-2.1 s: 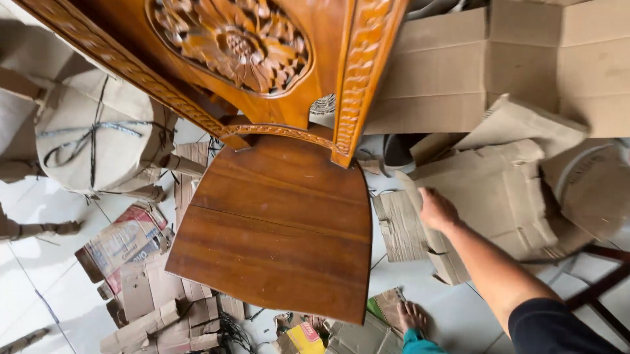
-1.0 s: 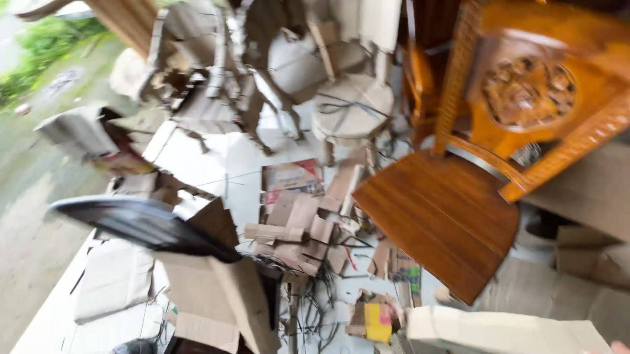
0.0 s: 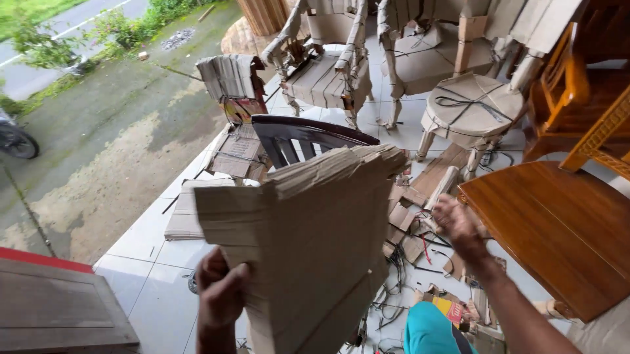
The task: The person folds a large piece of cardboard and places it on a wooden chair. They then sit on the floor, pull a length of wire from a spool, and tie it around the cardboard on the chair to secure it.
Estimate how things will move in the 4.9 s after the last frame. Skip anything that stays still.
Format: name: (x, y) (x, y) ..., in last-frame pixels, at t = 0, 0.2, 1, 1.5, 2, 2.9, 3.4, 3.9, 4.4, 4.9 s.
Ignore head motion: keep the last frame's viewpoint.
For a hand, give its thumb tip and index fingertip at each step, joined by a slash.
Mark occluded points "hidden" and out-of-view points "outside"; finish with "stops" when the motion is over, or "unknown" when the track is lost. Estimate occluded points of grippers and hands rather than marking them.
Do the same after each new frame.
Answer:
large creased cardboard sheet: (310, 246) (279, 220) (314, 148) (318, 171) (313, 158) (338, 149) (343, 123) (322, 149) (291, 209) (337, 164)
tan flattened cardboard box with flaps: (319, 249) (319, 249) (319, 249) (319, 249) (319, 249) (319, 249) (319, 241) (287, 239) (276, 253) (268, 243)
left hand: (246, 271)/(242, 265) (166, 260)/(173, 240) (300, 259)/(305, 261) (265, 253)/(265, 248) (319, 153)/(310, 96) (241, 169)/(243, 175) (315, 207)/(311, 204) (275, 232)/(277, 228) (291, 242)/(291, 229) (295, 247)/(299, 246)
right hand: (434, 213)/(434, 198) (386, 224)/(382, 210) (328, 106)/(340, 100) (342, 122)/(355, 116) (319, 109)/(325, 100) (374, 187)/(397, 176) (375, 168)/(400, 148) (362, 173)/(392, 162) (315, 228)/(335, 218) (391, 185)/(420, 193)

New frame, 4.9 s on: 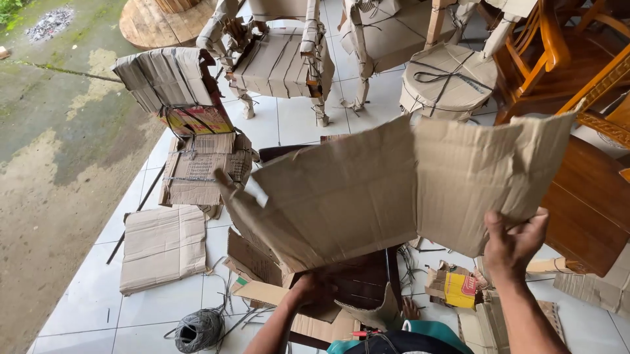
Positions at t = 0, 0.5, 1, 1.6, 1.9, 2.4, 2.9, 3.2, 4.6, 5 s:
large creased cardboard sheet: (389, 192) (359, 204) (376, 199) (372, 200) (382, 197) (376, 200) (387, 172) (378, 174) (366, 180) (375, 184)
tan flattened cardboard box with flaps: (315, 305) (328, 277) stops
left hand: (335, 289)/(334, 284) (282, 198)/(292, 212) (262, 189)/(271, 195) (266, 171)/(268, 172) (233, 160)/(241, 156) (202, 153)/(229, 172) (187, 142)/(201, 138) (184, 135)/(181, 129) (324, 242)/(322, 230) (351, 221)/(347, 226)
right hand: (490, 218)/(516, 217) (432, 246)/(454, 235) (451, 229)/(470, 218) (456, 232)/(468, 214) (462, 231)/(483, 216) (450, 249)/(460, 234) (479, 212)/(491, 216) (472, 209)/(480, 219) (467, 217)/(469, 224) (464, 227)/(467, 235)

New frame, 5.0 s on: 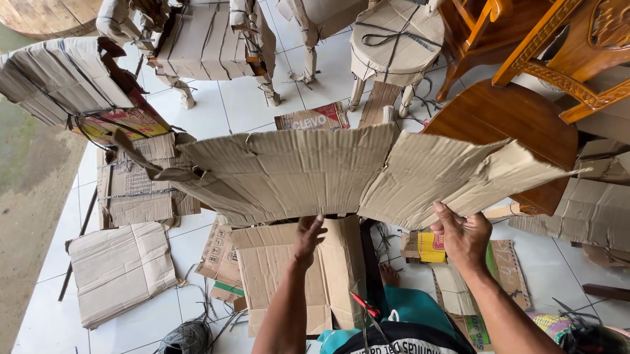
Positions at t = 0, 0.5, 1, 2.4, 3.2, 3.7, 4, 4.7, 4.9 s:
large creased cardboard sheet: (340, 175) (347, 184) (326, 197) (312, 193) (317, 179) (316, 176) (314, 176) (333, 184) (335, 187)
tan flattened cardboard box with flaps: (300, 275) (306, 276) (282, 289) (291, 280) stops
left hand: (320, 213)/(317, 217) (337, 228)/(323, 228) (315, 235)/(308, 236) (267, 195)/(206, 191) (267, 193)/(252, 172) (255, 175)/(231, 164) (297, 186)/(277, 167) (347, 175)/(322, 147) (346, 176)/(321, 151)
right hand: (436, 209)/(439, 215) (433, 209)/(436, 219) (407, 214)/(411, 225) (394, 204)/(405, 175) (383, 203)/(389, 180) (386, 173)/(411, 150) (384, 180)/(390, 175) (412, 158)/(451, 131) (394, 170)/(402, 147)

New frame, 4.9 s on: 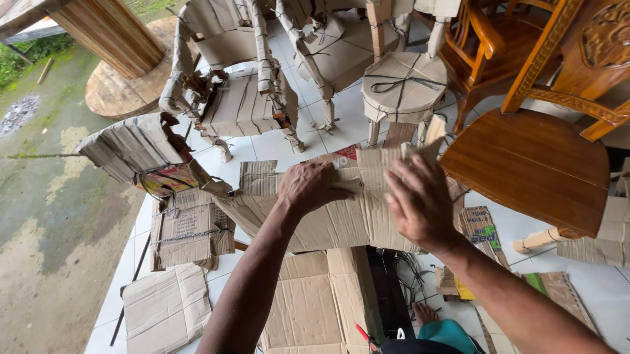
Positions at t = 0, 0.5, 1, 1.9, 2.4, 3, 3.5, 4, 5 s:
large creased cardboard sheet: (340, 208) (343, 213) (345, 208) (342, 210) (343, 207) (326, 209) (327, 205) (332, 203) (339, 249)
left hand: (350, 199)/(327, 180) (348, 200)/(328, 173) (332, 197)/(311, 169) (246, 179)/(240, 178) (250, 198)/(245, 202) (235, 206)/(242, 204) (226, 205)/(248, 202) (225, 202)/(244, 194) (248, 249)/(236, 254)
right hand: (389, 190)/(390, 168) (349, 207)/(370, 171) (347, 194)/(336, 159) (341, 191)/(338, 161) (344, 191)/(335, 159) (388, 224)/(405, 204) (378, 220)/(394, 203) (384, 228)/(387, 204) (401, 301)/(432, 268)

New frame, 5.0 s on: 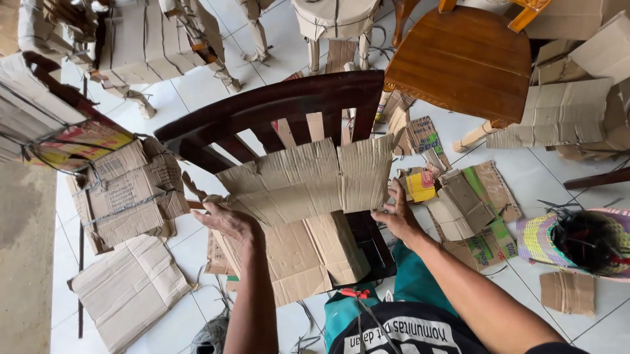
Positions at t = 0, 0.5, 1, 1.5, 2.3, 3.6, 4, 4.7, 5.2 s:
large creased cardboard sheet: (300, 185) (298, 180) (343, 246) stops
left hand: (204, 202)/(192, 211) (316, 182)/(293, 148) (338, 187)/(321, 150) (335, 213)/(319, 187) outside outside outside outside outside
right hand: (373, 214)/(396, 179) (383, 233)/(390, 195) (490, 309)/(494, 293) (492, 330)/(491, 312) (453, 309)/(445, 290) (373, 301)/(368, 293) (353, 322)/(350, 316) outside/(298, 350) outside/(295, 353)

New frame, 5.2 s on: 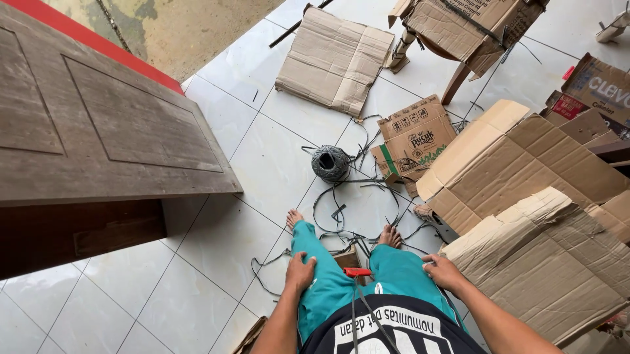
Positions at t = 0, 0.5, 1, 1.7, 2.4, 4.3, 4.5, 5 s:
length of black plastic twine: (354, 195) (354, 195) (354, 195) (351, 189) (395, 169) (300, 127) (276, 134) (332, 77)
left hand: (313, 257)/(305, 253) (291, 253)/(277, 243) (286, 233)/(278, 232) (305, 217)/(297, 209) (350, 148)/(336, 156) (110, 43)/(105, 34) (168, 5)/(171, 16) (202, 13)/(209, 21)
right hand: (424, 264)/(421, 260) (377, 217)/(377, 214) (351, 185)/(352, 188) (346, 188)/(340, 194) (422, 188)/(416, 205) (616, 270)/(588, 282) (449, 197)/(443, 196) (449, 165)/(435, 181)

